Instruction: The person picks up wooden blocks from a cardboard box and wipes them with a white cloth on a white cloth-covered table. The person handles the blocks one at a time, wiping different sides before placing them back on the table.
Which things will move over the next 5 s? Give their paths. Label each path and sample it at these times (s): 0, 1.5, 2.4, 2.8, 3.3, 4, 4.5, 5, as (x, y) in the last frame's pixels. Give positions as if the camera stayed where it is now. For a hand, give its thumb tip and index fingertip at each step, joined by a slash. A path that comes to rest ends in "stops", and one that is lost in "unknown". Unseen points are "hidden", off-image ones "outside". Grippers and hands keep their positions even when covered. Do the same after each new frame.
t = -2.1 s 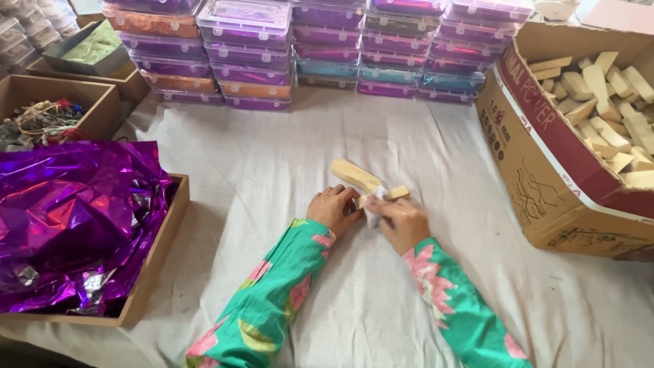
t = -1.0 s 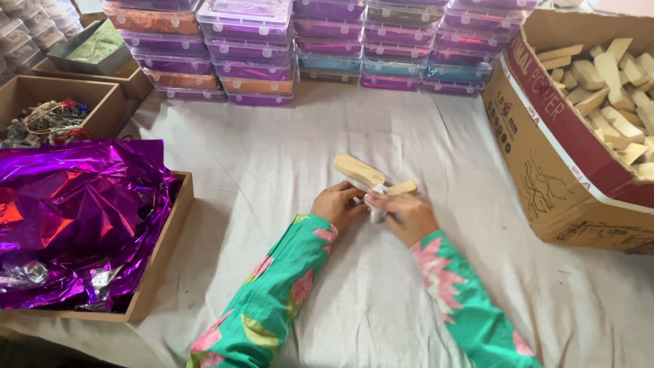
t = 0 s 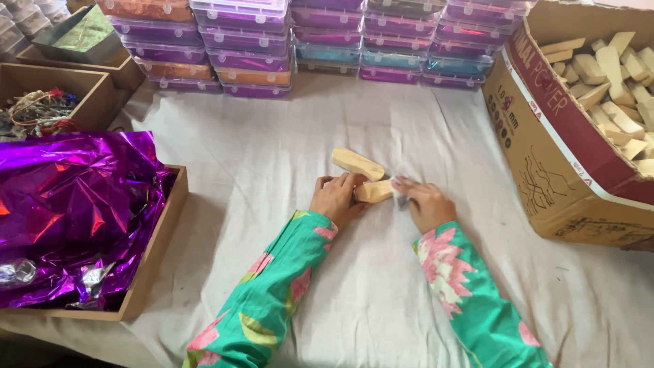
small white wiping cloth: (399, 192) (399, 188) (371, 193) (373, 194) (377, 191) stops
right hand: (413, 200)/(394, 182) (408, 199)/(392, 180) (384, 212)/(373, 200) (384, 213)/(371, 201) (389, 211)/(374, 197) (394, 205)/(379, 192) stops

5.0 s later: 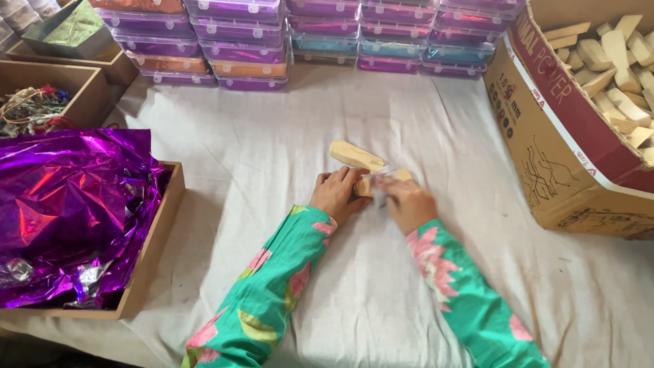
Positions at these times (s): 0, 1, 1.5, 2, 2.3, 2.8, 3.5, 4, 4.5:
small white wiping cloth: (380, 187) (396, 174) (400, 175) (407, 174) (367, 178) (362, 182) (390, 173) (387, 174) (392, 172)
left hand: (365, 204)/(366, 171) (371, 203)/(361, 180) (370, 202)/(361, 179) (370, 197)/(362, 181) (359, 192)/(361, 166) (359, 195)/(359, 157) (360, 194)/(361, 156) (360, 194)/(362, 157) (367, 193)/(363, 159)
right hand: (391, 196)/(378, 186) (406, 191)/(394, 173) (408, 192)/(396, 174) (414, 188)/(402, 171) (378, 208)/(362, 183) (373, 205)/(355, 186) (405, 191)/(389, 173) (402, 194)/(382, 174) (404, 190)/(390, 169)

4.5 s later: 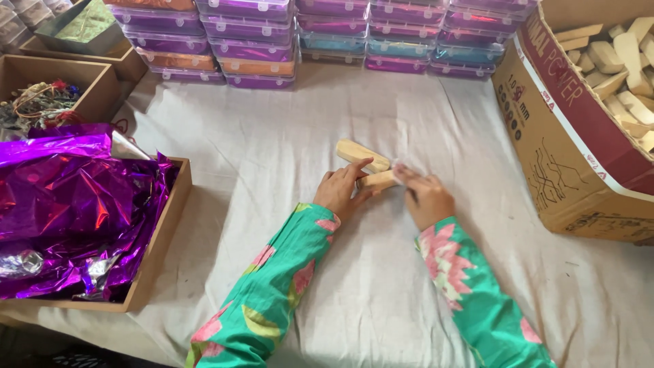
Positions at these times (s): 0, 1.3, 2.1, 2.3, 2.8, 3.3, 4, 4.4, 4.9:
light wooden block: (380, 179) (384, 185) (388, 184) (386, 184) (383, 185) (376, 185) (375, 186) (383, 184) (401, 185)
small white wiping cloth: (398, 172) (399, 179) (400, 175) (391, 182) (397, 178) (384, 176) (395, 175) (408, 201) (436, 178)
left hand: (372, 192)/(368, 158) (373, 199)/(371, 168) (374, 198)/(372, 169) (373, 199)/(372, 167) (375, 197)/(370, 177) (375, 198)/(372, 168) (372, 198)/(365, 157) (374, 186)/(374, 168) (379, 179)/(378, 171)
right hand: (410, 190)/(396, 169) (406, 194)/(399, 183) (408, 192)/(395, 176) (401, 199)/(391, 189) (401, 197)/(385, 180) (391, 198)/(377, 177) (386, 194)/(377, 175) (402, 187)/(400, 174) (446, 165)/(432, 164)

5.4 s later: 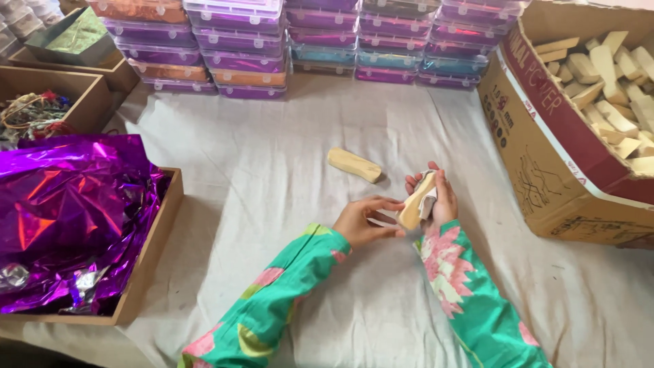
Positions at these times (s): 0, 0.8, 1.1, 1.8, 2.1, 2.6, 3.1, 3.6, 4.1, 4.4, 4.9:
light wooden block: (417, 201) (417, 177) (431, 181) stops
light wooden block: (355, 166) (355, 166) (361, 166) (371, 191) (365, 193) (372, 189) stops
small white wiping cloth: (428, 202) (429, 206) (441, 176) (390, 194) (384, 188) (365, 194) (360, 195) (357, 195) (360, 194) (373, 193) (368, 195)
left hand: (397, 228)/(399, 208) (352, 186)/(341, 142) (352, 185)/(347, 148) (355, 209)/(354, 188) (354, 210)/(351, 188) (353, 207)/(349, 187) (361, 211)/(354, 191) (355, 210)/(349, 172) (358, 210)/(352, 172) (360, 210)/(352, 174) (358, 209)/(353, 178)
right hand: (443, 172)/(430, 164) (428, 180)/(430, 166) (438, 181)/(448, 153) (381, 204)/(387, 187) (388, 205)/(379, 183) (372, 219)/(352, 198) (375, 222)/(354, 200) (373, 217)/(350, 200) (377, 219)/(362, 201) (387, 215)/(367, 195) (384, 216)/(365, 197)

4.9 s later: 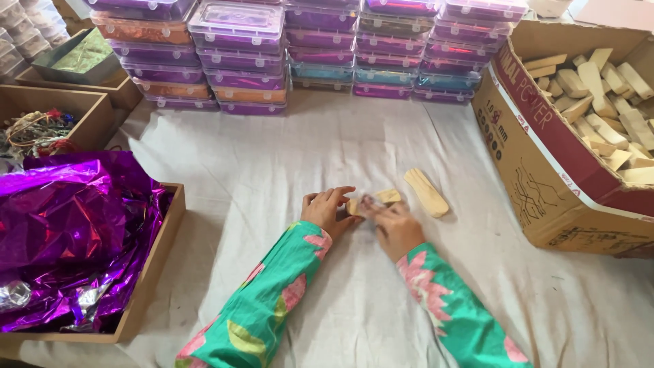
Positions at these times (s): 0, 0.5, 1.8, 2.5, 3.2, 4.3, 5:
small white wiping cloth: (366, 205) (362, 206) (386, 190) (382, 196) (372, 197) (390, 187) (359, 203)
left hand: (356, 220)/(351, 189) (357, 220)/(351, 189) (354, 214)/(349, 199) (356, 210)/(352, 200) (349, 208)/(351, 192) (358, 221)/(350, 189) (356, 221)/(350, 188)
right hand: (382, 226)/(363, 208) (376, 229)/(361, 211) (396, 214)/(379, 188) (394, 217)/(375, 196) (387, 221)/(366, 201) (400, 211)/(383, 190) (373, 226)/(356, 208)

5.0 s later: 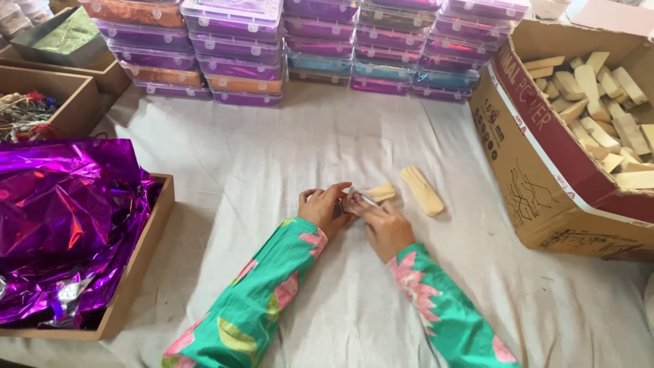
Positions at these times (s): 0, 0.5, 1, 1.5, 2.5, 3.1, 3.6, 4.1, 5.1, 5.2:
small white wiping cloth: (357, 199) (355, 203) (354, 203) (359, 200) (357, 197) (374, 188) (376, 187) (380, 187) (368, 199) (364, 202)
left hand: (352, 218)/(348, 184) (351, 218)/(346, 182) (349, 219)/(345, 182) (356, 218)/(349, 195) (351, 213)/(348, 188) (353, 213)/(350, 182) (352, 214)/(352, 182) (355, 215)/(354, 184) (349, 215)/(347, 201) (353, 218)/(348, 203)
right hand: (370, 224)/(353, 205) (367, 228)/(351, 207) (367, 226)/(349, 206) (370, 222)/(353, 204) (370, 225)/(352, 201) (388, 215)/(369, 191) (391, 215)/(373, 189) (392, 215)/(375, 191) (382, 223)/(366, 205) (374, 227)/(354, 207)

